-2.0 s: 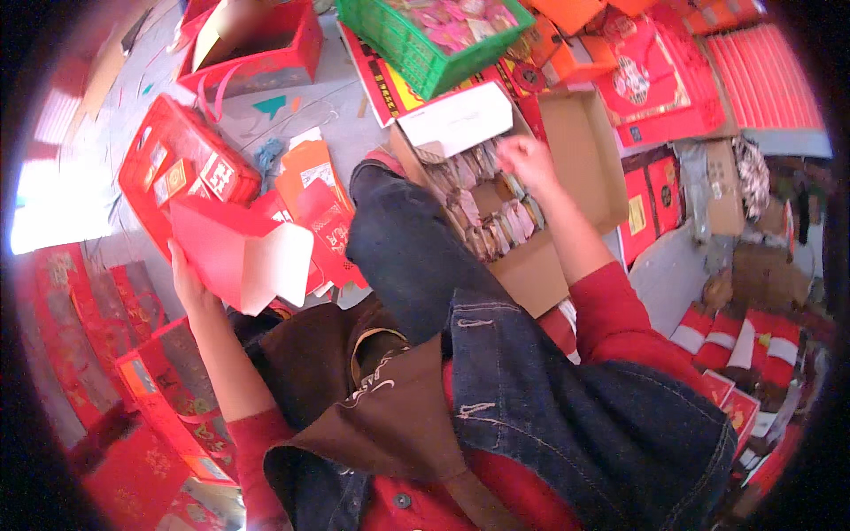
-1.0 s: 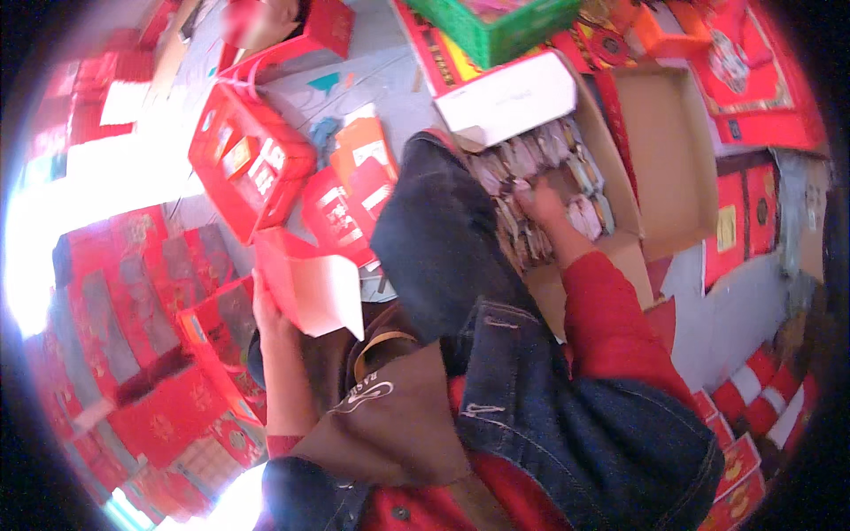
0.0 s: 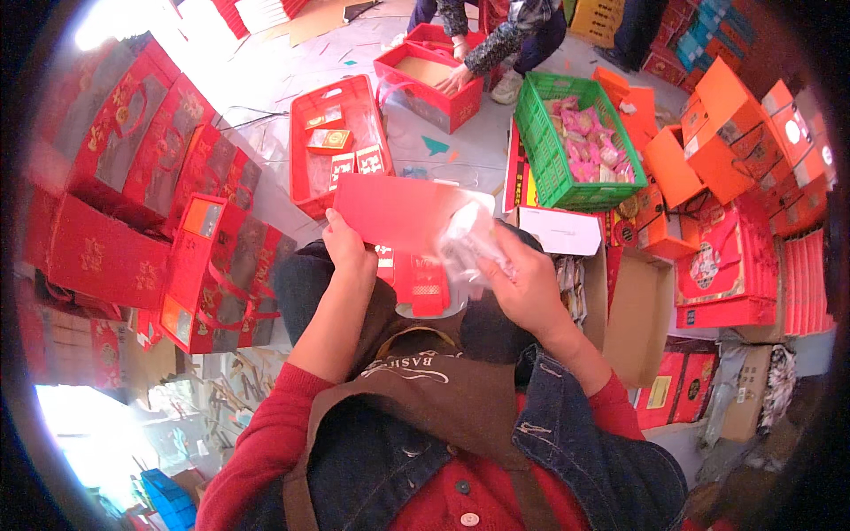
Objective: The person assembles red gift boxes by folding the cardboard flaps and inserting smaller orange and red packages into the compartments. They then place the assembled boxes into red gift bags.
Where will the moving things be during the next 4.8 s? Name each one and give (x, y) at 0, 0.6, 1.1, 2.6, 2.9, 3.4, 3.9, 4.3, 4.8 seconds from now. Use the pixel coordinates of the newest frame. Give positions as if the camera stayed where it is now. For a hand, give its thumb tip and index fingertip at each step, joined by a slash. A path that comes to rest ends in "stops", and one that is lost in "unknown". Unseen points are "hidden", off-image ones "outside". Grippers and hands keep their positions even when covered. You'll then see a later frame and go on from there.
small red carton with white label: (396, 214) (438, 233) (457, 207) (509, 318) (510, 313) (508, 315) (508, 321) (500, 322) (468, 288)
pale pink wrapped pastry packet: (470, 243) (502, 253) hidden hidden hidden hidden hidden hidden hidden
left hand: (330, 207)/(349, 195) (367, 229)/(381, 228) (400, 240)/(410, 230) (500, 263)/(500, 249) (501, 268)/(507, 247) (501, 274)/(508, 254) (498, 277)/(502, 267) (498, 281)/(497, 273) (434, 233)/(443, 235)
right hand: (485, 260)/(495, 221) (500, 235)/(498, 222) (541, 251)/(580, 214) (530, 274)/(521, 261) (529, 275)/(519, 253) (521, 268)/(516, 258) (555, 279)/(546, 274) (544, 293)/(537, 285) (481, 270)/(465, 240)

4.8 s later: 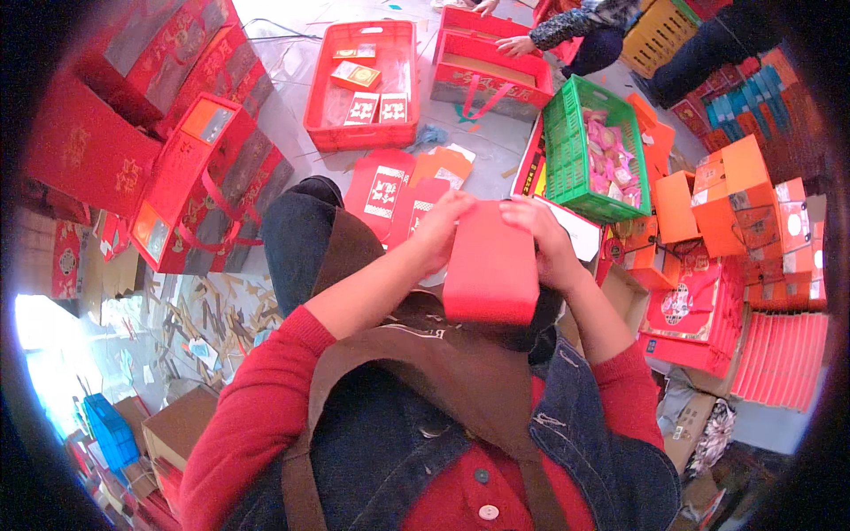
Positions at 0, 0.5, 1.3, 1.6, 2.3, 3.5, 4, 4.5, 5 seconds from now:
small red carton with white label: (491, 263) (398, 140) (396, 103) stops
small red carton with white label: (425, 208) (425, 208) (425, 208) (425, 208) (430, 213) (475, 179) (467, 191) (464, 239) (468, 253)
left hand: (472, 199)/(477, 204) (382, 159)/(382, 158) (392, 136)/(387, 127) (403, 217)/(390, 200) (411, 218)/(400, 210) (441, 199)/(421, 147) (458, 220)/(424, 138) (459, 213)/(428, 133) (459, 208)/(449, 163)
right hand: (512, 250)/(509, 216) (435, 154)/(443, 155) (432, 174)/(424, 153) (435, 183)/(427, 162) (442, 181)/(433, 163) (492, 195)/(505, 184) (504, 161)/(523, 137) (496, 191)/(511, 145) (504, 189)/(503, 180)

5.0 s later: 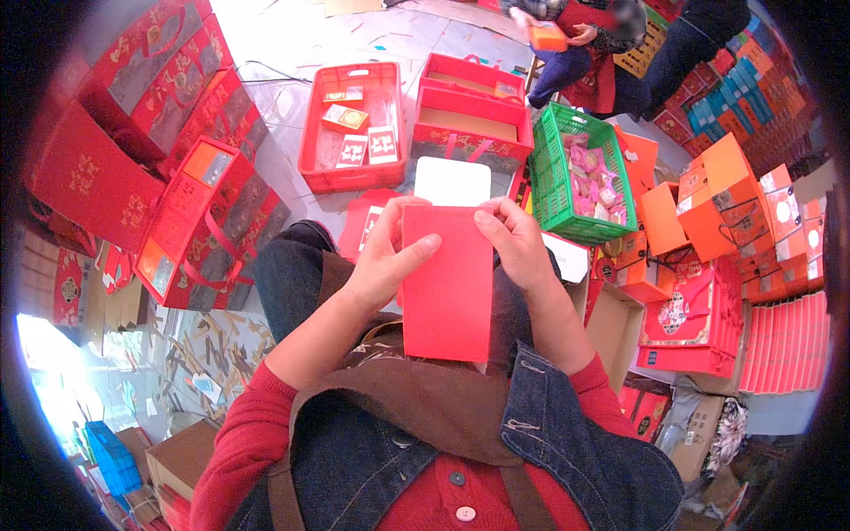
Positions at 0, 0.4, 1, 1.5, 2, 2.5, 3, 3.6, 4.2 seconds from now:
small red carton with white label: (448, 279) (451, 277) (477, 297) (476, 298) (467, 300) stops
left hand: (437, 240)/(427, 201) (447, 223)/(447, 201) (471, 258)/(471, 226) (480, 266)/(469, 217) (480, 274)/(469, 219) (483, 276)/(469, 223) (485, 273)/(477, 228) (473, 259)/(470, 229) (472, 261)/(469, 236)
right hand: (478, 220)/(478, 211) (490, 211)/(480, 210) (517, 229)/(526, 192) (500, 243)/(485, 222) (484, 251)/(476, 228) (484, 244)/(478, 228) (486, 249)/(485, 242) (513, 242)/(506, 233) (501, 253)/(499, 247)

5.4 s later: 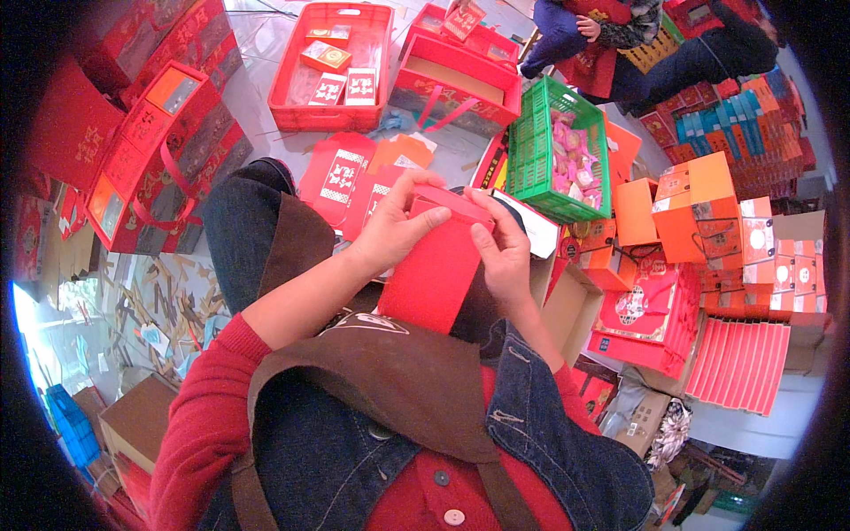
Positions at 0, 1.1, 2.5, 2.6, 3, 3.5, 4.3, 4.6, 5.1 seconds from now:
small red carton with white label: (433, 265) (435, 272) (434, 271) (433, 272) (427, 246) (422, 307) (425, 308) (421, 279) (443, 268)
left hand: (447, 214)/(444, 183) (452, 220)/(446, 192) (444, 233)/(446, 193) (448, 235)/(452, 198) (473, 195)/(474, 163) (472, 290)/(473, 281) (474, 287)/(471, 281) (462, 239)/(476, 225) (471, 231)/(487, 214)
right hand: (478, 224)/(476, 195) (462, 210)/(463, 205) (482, 236)/(482, 222) (482, 232)/(479, 215) (486, 186)/(475, 174) (495, 274)/(501, 277) (494, 284)/(489, 270) (498, 289)/(503, 254) (487, 288)/(500, 251)

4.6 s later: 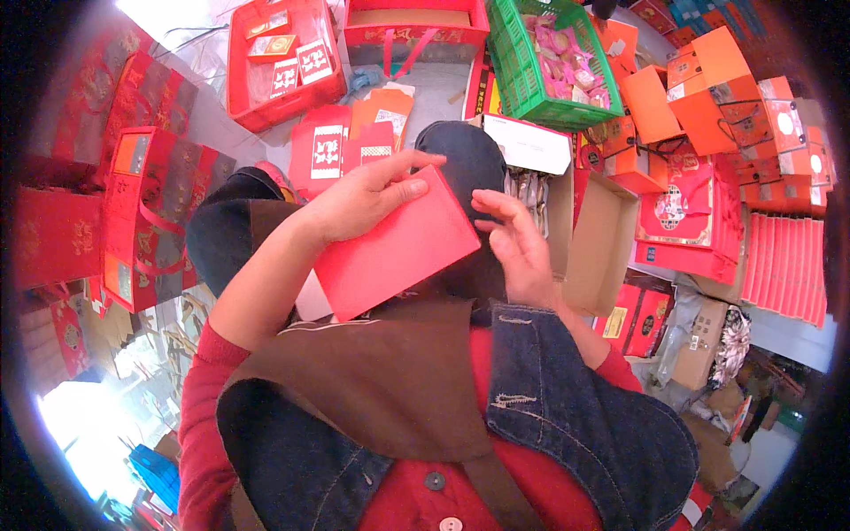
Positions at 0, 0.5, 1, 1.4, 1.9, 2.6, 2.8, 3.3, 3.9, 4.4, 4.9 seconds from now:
small red carton with white label: (396, 246) (411, 228) (357, 177) (296, 190) (327, 191) (362, 129) (339, 130) (340, 131) (391, 155) (471, 152) (490, 245)
pale pink wrapped pastry packet: hidden hidden hidden (516, 251) (513, 223) (499, 120) (452, 131) (450, 142) hidden hidden hidden
left hand: (427, 188)/(443, 165) (432, 176)/(449, 150) (355, 101)/(359, 93) (273, 139)/(289, 149) (276, 149)/(294, 151) (289, 133)/(304, 122) (274, 137)/(284, 136) (269, 132)/(269, 138) (329, 159)/(346, 145) (404, 214)/(412, 165) (477, 195)/(496, 181)
right hand: (486, 234)/(485, 189) (471, 236)/(478, 188) (529, 206)/(519, 193) (503, 253)/(511, 246) (519, 246)/(518, 248) (521, 160)/(524, 170) (475, 168)/(481, 179) (486, 163)/(493, 174) (420, 172)/(412, 148) (489, 155)/(543, 108) (519, 226)/(528, 189)

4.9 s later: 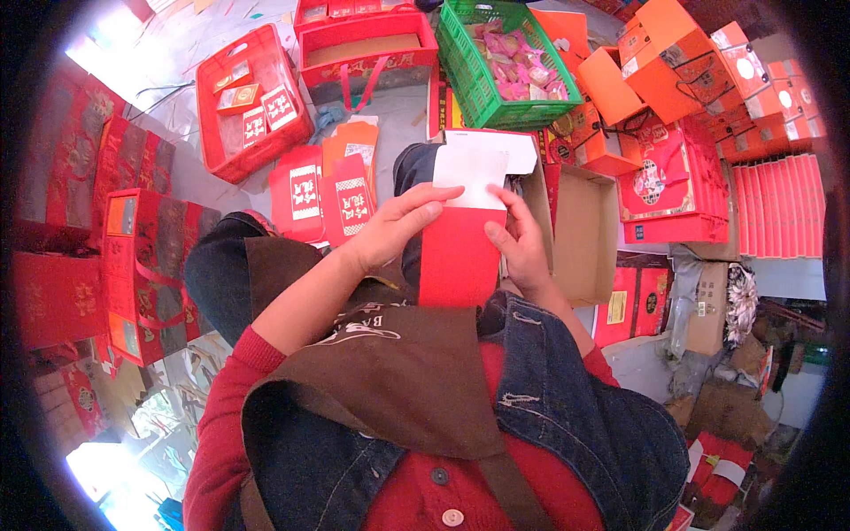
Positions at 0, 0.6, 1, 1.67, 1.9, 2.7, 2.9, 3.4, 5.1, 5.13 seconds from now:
left hand: (437, 207)/(456, 191) (452, 209)/(445, 173) (456, 216)/(449, 179) (457, 213)/(456, 190) (452, 212)/(452, 188) (453, 220)/(443, 189) (449, 223)/(446, 199) (451, 219)/(443, 182) (457, 235)/(464, 220) (456, 234)/(464, 220)
right hand: (485, 229)/(489, 193) (490, 188)/(473, 181) (476, 206)/(465, 182) (483, 207)/(474, 188) (503, 211)/(497, 189) (478, 197)/(470, 182) (474, 204)/(466, 187) (470, 203)/(464, 190) (490, 245)/(493, 221) (491, 246)/(493, 222)

